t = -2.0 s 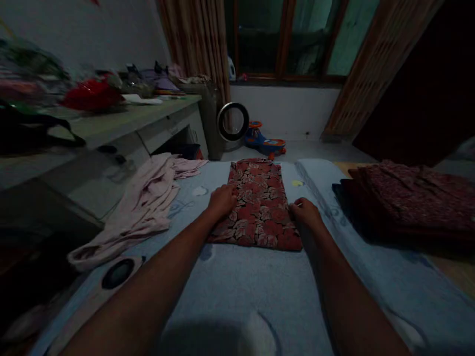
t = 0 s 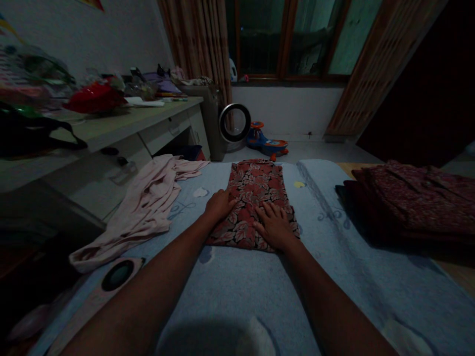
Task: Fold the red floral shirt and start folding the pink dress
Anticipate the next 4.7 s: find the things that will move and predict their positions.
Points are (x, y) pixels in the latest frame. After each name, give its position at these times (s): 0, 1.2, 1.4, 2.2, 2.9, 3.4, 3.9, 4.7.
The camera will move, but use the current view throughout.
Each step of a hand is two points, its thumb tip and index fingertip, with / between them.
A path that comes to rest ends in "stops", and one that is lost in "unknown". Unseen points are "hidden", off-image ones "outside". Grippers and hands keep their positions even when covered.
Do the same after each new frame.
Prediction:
left hand: (235, 201)/(232, 194) (261, 237)/(263, 225) (262, 236)/(262, 225) (261, 236)/(258, 220) (248, 207)/(245, 201) (248, 202)/(250, 194) (256, 219)/(254, 204) (254, 215)/(247, 200)
right hand: (254, 223)/(256, 207) (257, 205)/(256, 203) (256, 206)/(255, 202) (262, 195)/(262, 191) (286, 207)/(285, 208) (285, 201)/(284, 200) (264, 220)/(265, 208) (261, 222)/(264, 206)

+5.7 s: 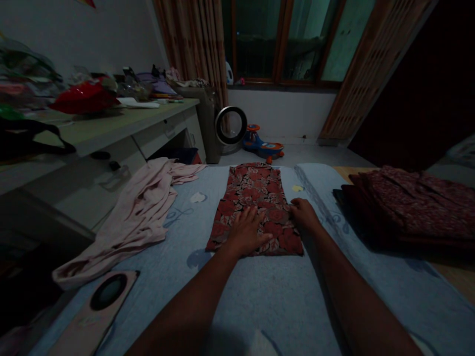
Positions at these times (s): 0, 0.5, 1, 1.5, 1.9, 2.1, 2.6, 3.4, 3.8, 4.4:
right hand: (291, 207)/(290, 204) (287, 203)/(288, 206) (287, 205)/(292, 208) (275, 218)/(271, 214) (268, 223)/(269, 210) (267, 223)/(269, 210) (267, 222)/(267, 210) (262, 226)/(259, 211) (263, 225)/(259, 210) (263, 215)/(260, 204)

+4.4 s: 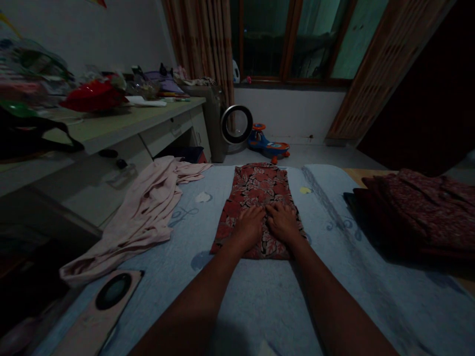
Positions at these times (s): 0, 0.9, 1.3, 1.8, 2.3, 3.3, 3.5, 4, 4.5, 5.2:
left hand: (259, 224)/(266, 212) (264, 227)/(263, 209) (269, 234)/(263, 210) (269, 233)/(264, 209) (267, 231)/(263, 210) (251, 211)/(249, 197) (242, 212)/(239, 201) (247, 210)/(246, 196) (263, 226)/(262, 208) (251, 238)/(256, 225)
right hand: (269, 217)/(266, 205) (274, 209)/(270, 204) (271, 216)/(269, 206) (272, 216)/(267, 206) (272, 223)/(269, 210) (271, 220)/(278, 208) (271, 219)/(278, 208) (271, 219)/(279, 205) (270, 220)/(270, 210) unknown

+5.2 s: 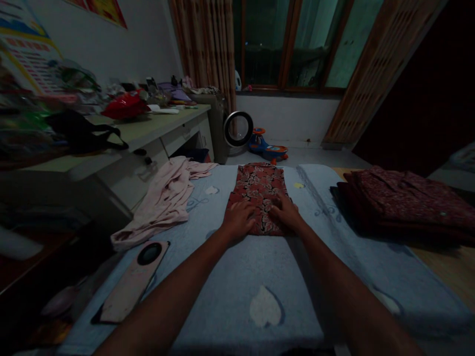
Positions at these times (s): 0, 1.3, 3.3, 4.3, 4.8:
red floral shirt: (260, 200) (260, 199) (263, 180) stops
left hand: (252, 219)/(256, 209) (224, 227)/(237, 215) (241, 168)/(243, 170) unknown

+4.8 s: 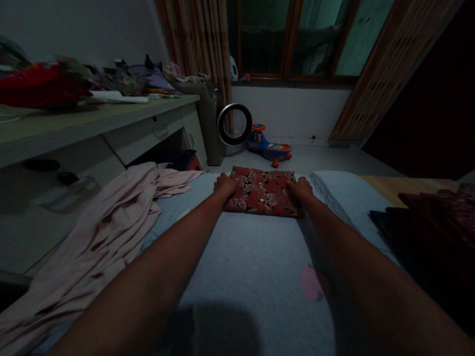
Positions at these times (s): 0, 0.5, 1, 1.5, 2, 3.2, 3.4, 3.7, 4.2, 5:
red floral shirt: (263, 192) (263, 192) (265, 194) (270, 268) (259, 331) (258, 338) (257, 325) (257, 326) (259, 331) (258, 322)
left hand: (239, 180)/(230, 177) (244, 185)/(243, 184) (245, 181)/(245, 172) (228, 244)/(229, 220) (201, 330)/(197, 292) outside/(255, 315) outside/(257, 315) (248, 327)/(253, 286) (249, 308)/(255, 274) (207, 277)/(193, 247)
right hand: (287, 182)/(295, 181) (281, 184)/(283, 183) (285, 183)/(286, 177) (305, 244)/(304, 228) (314, 310)/(312, 289) (269, 318)/(261, 282) (265, 313)/(257, 277) (263, 311)/(256, 276) (271, 312)/(262, 276) (311, 279)/(314, 256)

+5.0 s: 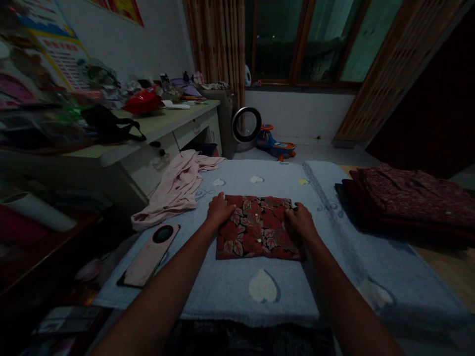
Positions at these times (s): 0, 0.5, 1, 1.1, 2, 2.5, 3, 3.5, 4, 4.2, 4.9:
left hand: (234, 205)/(225, 193) (258, 224)/(257, 209) (260, 227)/(258, 208) (260, 227)/(258, 208) (252, 197)/(254, 195) (251, 199)/(255, 198) (252, 197)/(256, 198) (253, 198)/(258, 198) (249, 202)/(252, 195) (250, 201)/(251, 201) (254, 203)/(255, 201)
right hand: (288, 210)/(293, 202) (261, 220)/(258, 209) (266, 211)/(268, 200) (268, 208)/(270, 198) (263, 201)/(261, 199) (262, 201)/(259, 200) stops

